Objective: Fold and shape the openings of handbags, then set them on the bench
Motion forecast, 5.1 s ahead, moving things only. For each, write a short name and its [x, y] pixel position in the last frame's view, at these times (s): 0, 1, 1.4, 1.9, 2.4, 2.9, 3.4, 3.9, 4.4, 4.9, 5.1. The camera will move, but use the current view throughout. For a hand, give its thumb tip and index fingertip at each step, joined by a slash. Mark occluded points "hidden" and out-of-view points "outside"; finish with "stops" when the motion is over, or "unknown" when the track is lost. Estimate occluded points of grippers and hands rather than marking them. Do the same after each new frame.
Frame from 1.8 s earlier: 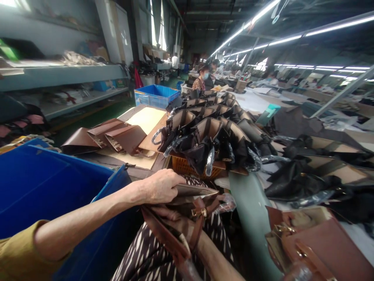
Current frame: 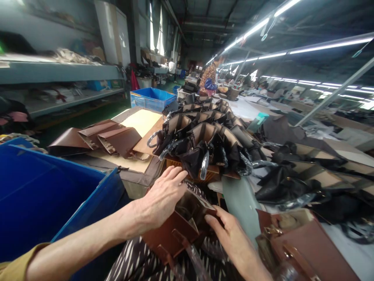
brown leather handbag: [178, 225] [184, 226] [185, 226] [188, 224] [186, 220] [183, 217] [182, 214] [181, 211] [185, 214] stops
left hand: [181, 197]/[184, 197] [186, 205]/[196, 204] [188, 209]/[193, 207] [191, 202]/[189, 209] [185, 194]/[187, 198] [181, 191]/[183, 198] [177, 183]/[177, 187] stops
right hand: [208, 214]/[202, 214] [206, 207]/[199, 201] [206, 208]/[199, 204] [203, 207]/[198, 203] [201, 198]/[198, 207] [203, 194]/[196, 200] [203, 195]/[200, 206] [203, 195]/[195, 200] [204, 197]/[198, 196] stops

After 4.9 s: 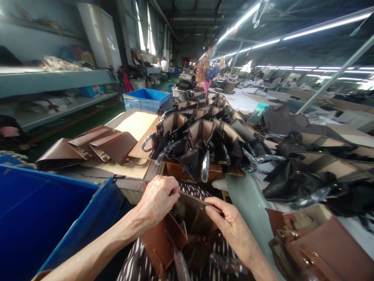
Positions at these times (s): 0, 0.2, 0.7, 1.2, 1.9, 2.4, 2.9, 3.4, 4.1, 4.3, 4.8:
brown leather handbag: [185, 230] [185, 230] [183, 234] [183, 233] [188, 229] [194, 261] outside [196, 260] [200, 253] [201, 252] [204, 254]
left hand: [174, 194]/[173, 199] [173, 193]/[172, 199] [178, 199]/[177, 206] [179, 200]/[179, 208] [204, 273]/[215, 278] [165, 269]/[165, 251] [168, 238]/[179, 227] [167, 211]/[176, 210] [162, 212]/[189, 192] [170, 211]/[196, 200] [189, 212]/[187, 215]
right hand: [206, 207]/[199, 205] [206, 207]/[200, 205] [207, 206]/[202, 209] [204, 205]/[199, 212] [203, 190]/[202, 196] [218, 208]/[219, 213] unknown

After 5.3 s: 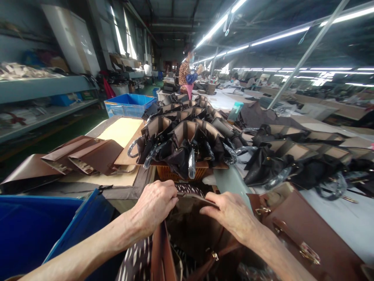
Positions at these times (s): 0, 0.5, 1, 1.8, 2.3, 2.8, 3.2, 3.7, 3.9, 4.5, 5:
left hand: [175, 197]/[172, 204] [179, 196]/[176, 204] [181, 198]/[178, 207] [185, 197]/[185, 209] [182, 209]/[179, 220] [180, 210]/[178, 219] [180, 202]/[182, 212] [179, 195]/[181, 204] [181, 194]/[181, 203] stops
right hand: [204, 207]/[210, 209] [199, 203]/[199, 200] [202, 213]/[204, 200] [211, 209]/[211, 200] [209, 206]/[196, 199] [206, 203]/[198, 204] [205, 206]/[201, 211] [204, 212]/[205, 202] [205, 204]/[206, 205] [207, 200]/[208, 206] [206, 197]/[208, 204]

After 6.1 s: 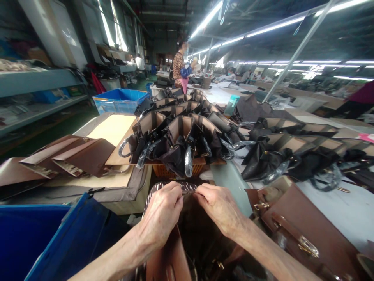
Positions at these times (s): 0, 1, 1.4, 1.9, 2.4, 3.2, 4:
brown leather handbag: [191, 239] [191, 240] [175, 247] [178, 248] [171, 250] [139, 260] [144, 253]
left hand: [178, 196]/[179, 206] [178, 210]/[178, 189] [151, 207]/[163, 199] [155, 202]/[164, 199] [150, 206]/[161, 202] outside/[102, 231] [108, 255]/[122, 228]
right hand: [198, 193]/[198, 200] [186, 193]/[182, 196] [178, 198]/[178, 206] [181, 201]/[173, 202] [161, 214]/[156, 198] [153, 196]/[152, 201] [170, 210]/[167, 215]

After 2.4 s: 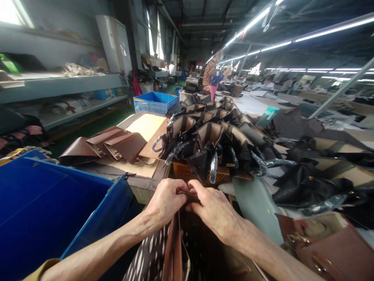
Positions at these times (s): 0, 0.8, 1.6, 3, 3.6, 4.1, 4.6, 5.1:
brown leather handbag: [199, 242] [172, 239] [174, 235] [182, 233] [180, 234] [180, 233] [181, 232] [183, 234]
left hand: [182, 198]/[191, 197] [133, 240]/[147, 205] [150, 226]/[157, 209] [164, 197]/[163, 207] [166, 198]/[163, 206] [172, 197]/[168, 204] [177, 196]/[171, 204] [182, 199]/[181, 202]
right hand: [191, 207]/[187, 193] [184, 190]/[182, 195] [198, 207]/[194, 211] [193, 194]/[203, 206] [190, 194]/[203, 199] [188, 193]/[200, 201] [189, 197]/[196, 203] [191, 196]/[196, 202]

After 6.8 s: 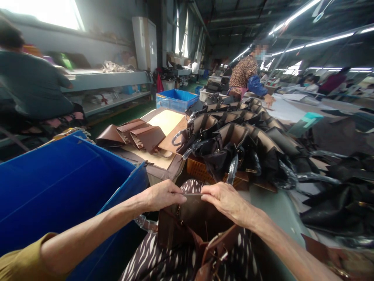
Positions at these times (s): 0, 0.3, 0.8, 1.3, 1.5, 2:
left hand: [186, 200]/[177, 209] [185, 200]/[175, 209] [182, 203]/[179, 212] [178, 203]/[168, 213] [178, 205]/[166, 212] [183, 204]/[175, 217]
right hand: [202, 197]/[209, 206] [202, 196]/[206, 205] [186, 200]/[185, 205] [185, 201]/[187, 207] [184, 202]/[187, 211] [232, 212]/[219, 187]

